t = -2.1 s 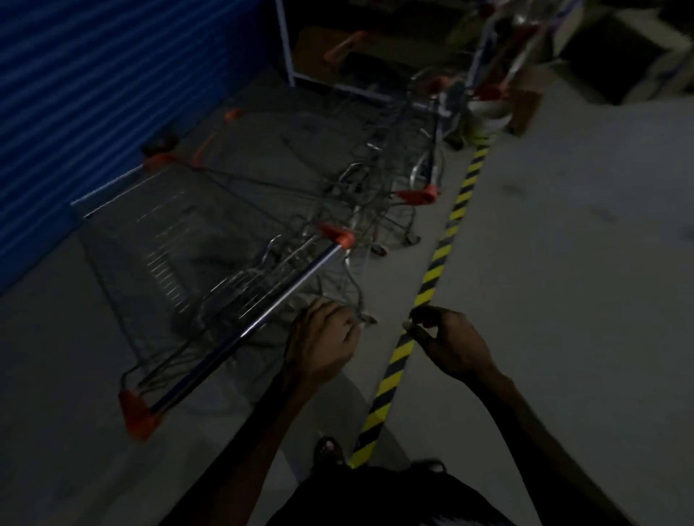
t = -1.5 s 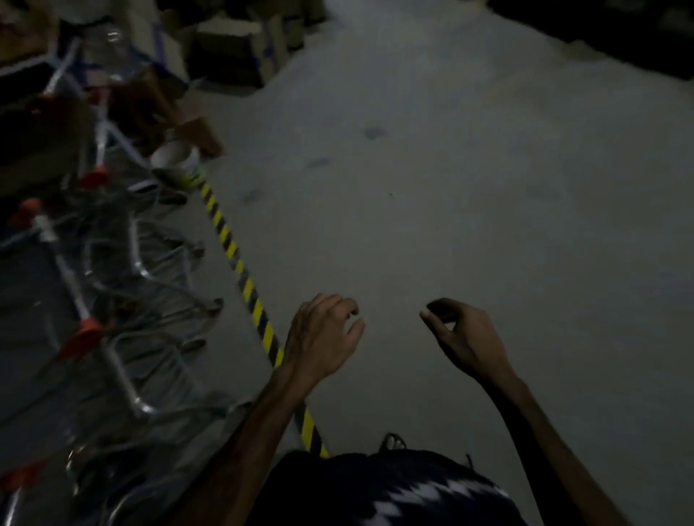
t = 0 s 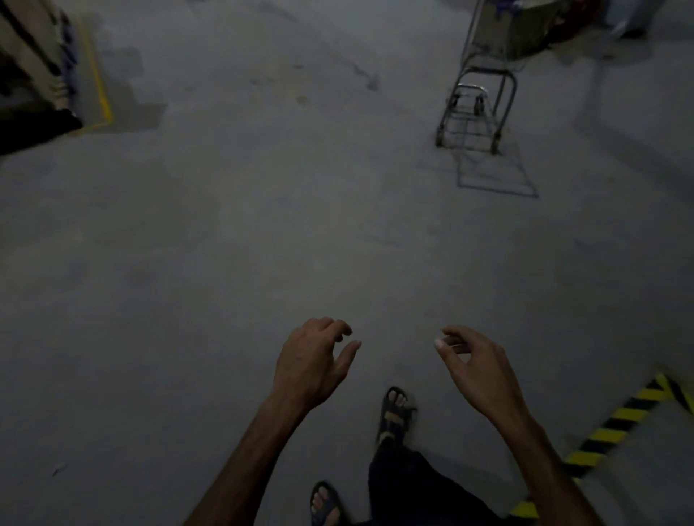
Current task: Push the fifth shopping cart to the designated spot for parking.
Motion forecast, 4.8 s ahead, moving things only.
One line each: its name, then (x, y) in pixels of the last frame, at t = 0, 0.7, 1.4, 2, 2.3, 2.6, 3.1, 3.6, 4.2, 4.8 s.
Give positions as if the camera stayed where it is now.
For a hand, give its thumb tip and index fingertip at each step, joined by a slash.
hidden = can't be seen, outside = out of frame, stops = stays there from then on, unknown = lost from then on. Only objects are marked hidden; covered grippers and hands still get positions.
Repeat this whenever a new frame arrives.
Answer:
wire shopping cart with one red front corner: (486, 60) (486, 60) (486, 60) (486, 60) (486, 60) (486, 60) (486, 60) outside outside outside
left hand: (358, 338)/(348, 333) (469, 190)/(460, 187) (480, 86)/(474, 85) (511, 36)/(505, 38) (512, 13)/(507, 15) (513, 2)/(508, 4) outside outside outside (548, 7)/(529, 21)
right hand: (438, 342)/(442, 332) (526, 198)/(528, 198) (531, 94)/(535, 95) (546, 52)/(548, 54) (543, 19)/(545, 20) (541, 2)/(543, 4) outside outside outside/(559, 2) (558, 5)/(566, 11)

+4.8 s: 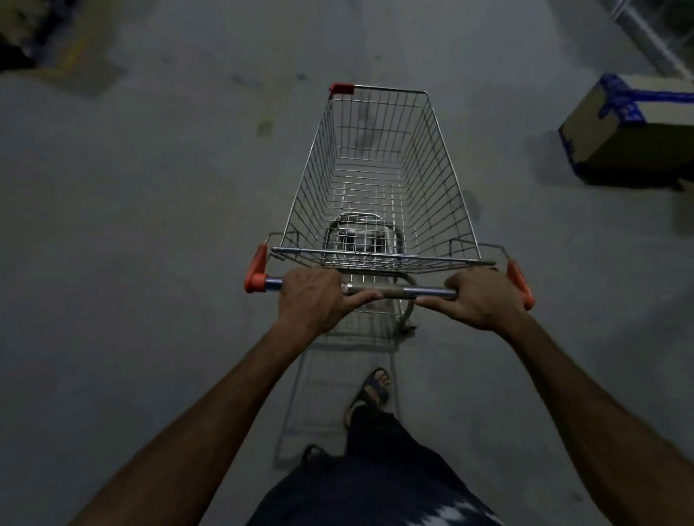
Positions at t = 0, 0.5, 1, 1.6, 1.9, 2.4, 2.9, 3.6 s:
wire shopping cart with one red front corner: (371, 204) (158, 272) outside outside outside outside hidden hidden
left hand: (377, 295)/(327, 301) (247, 343)/(203, 377) (126, 375)/(107, 443) outside outside outside outside unknown
right hand: (418, 297)/(461, 304) (283, 320)/(331, 300) (149, 336)/(193, 291) outside/(51, 394) outside outside outside unknown

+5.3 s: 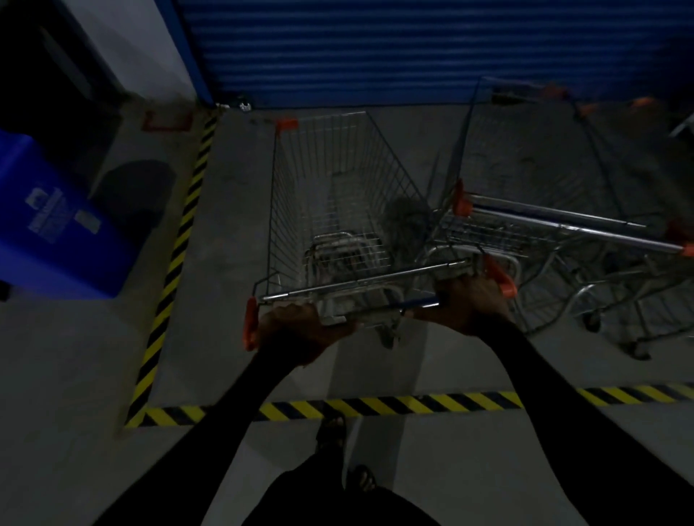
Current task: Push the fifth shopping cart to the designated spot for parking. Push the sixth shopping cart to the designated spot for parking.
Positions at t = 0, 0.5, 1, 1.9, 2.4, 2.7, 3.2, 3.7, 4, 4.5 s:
wire shopping cart with one red front corner: (345, 222) (334, 206) (367, 197) (445, 282) hidden hidden hidden hidden hidden hidden
right hand: (410, 310)/(450, 308) (408, 311)/(447, 308) (417, 308)/(449, 307) (385, 458)/(386, 448) outside outside unknown

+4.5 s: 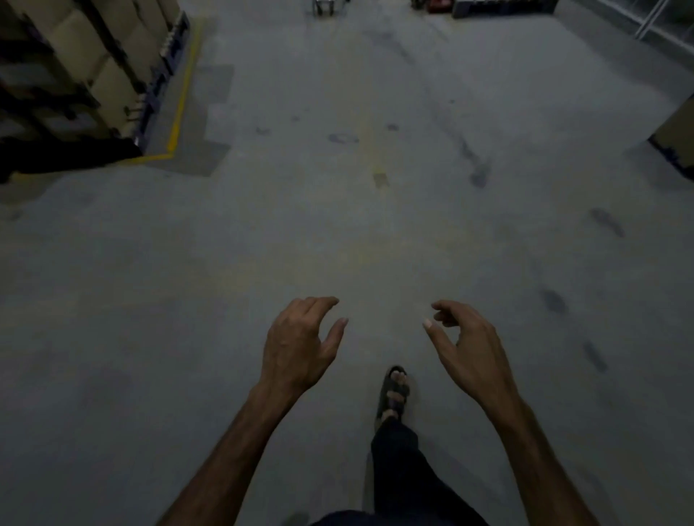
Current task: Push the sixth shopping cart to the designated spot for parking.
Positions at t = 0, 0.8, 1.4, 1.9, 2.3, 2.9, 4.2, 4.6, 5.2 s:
left hand: (341, 317)/(331, 302) (373, 105)/(365, 104) (366, 30)/(361, 31) outside outside outside outside outside outside
right hand: (428, 320)/(434, 305) (427, 103)/(431, 101) (406, 32)/(409, 32) outside outside outside outside outside outside

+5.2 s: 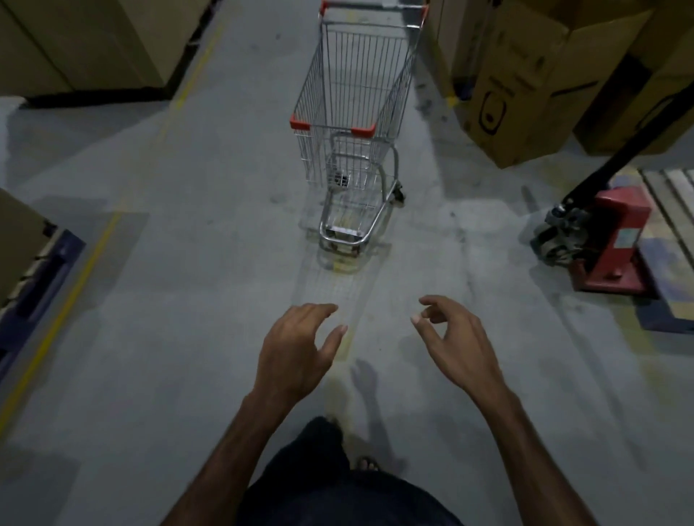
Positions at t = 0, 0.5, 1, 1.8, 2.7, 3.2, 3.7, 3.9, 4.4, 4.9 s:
wire shopping cart with two red front corners: (356, 119) (356, 119) (356, 119) (356, 119) (381, 14) (381, 21) (400, 28) (399, 37) (390, 46) (363, 66)
left hand: (340, 326)/(331, 311) (389, 172)/(383, 169) (438, 119)/(435, 117) (469, 34)/(463, 38) outside/(405, 1) (417, 10)/(412, 20) (443, 27)/(430, 27) (450, 45)/(440, 52) (434, 62)/(445, 89) (397, 72)/(417, 87)
right hand: (416, 316)/(420, 302) (446, 182)/(452, 176) (475, 126)/(479, 124) (491, 38)/(491, 39) outside outside/(361, 0) (409, 25)/(397, 30) (426, 33)/(412, 43) (424, 46)/(406, 52) (382, 61)/(358, 67)

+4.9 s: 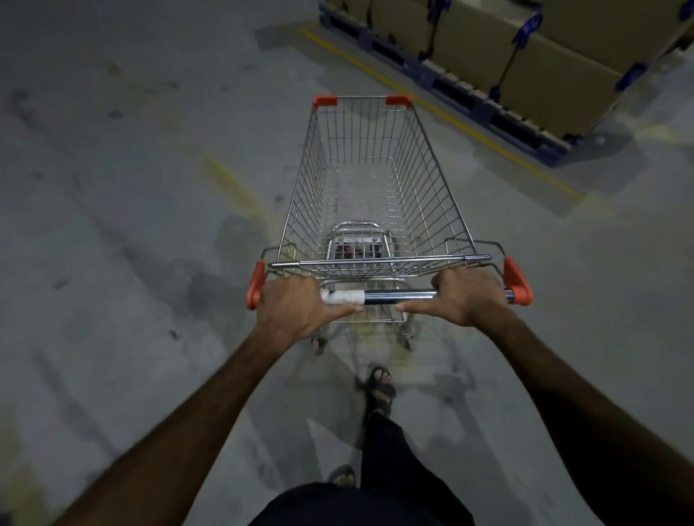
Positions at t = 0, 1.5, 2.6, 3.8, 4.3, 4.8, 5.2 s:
wire shopping cart with two red front corners: (367, 212) (275, 76) (205, 13) outside outside outside outside
left hand: (358, 310)/(305, 309) (276, 46)/(246, 73) outside outside outside outside outside
right hand: (400, 307)/(448, 304) (308, 42)/(339, 57) outside outside outside outside outside

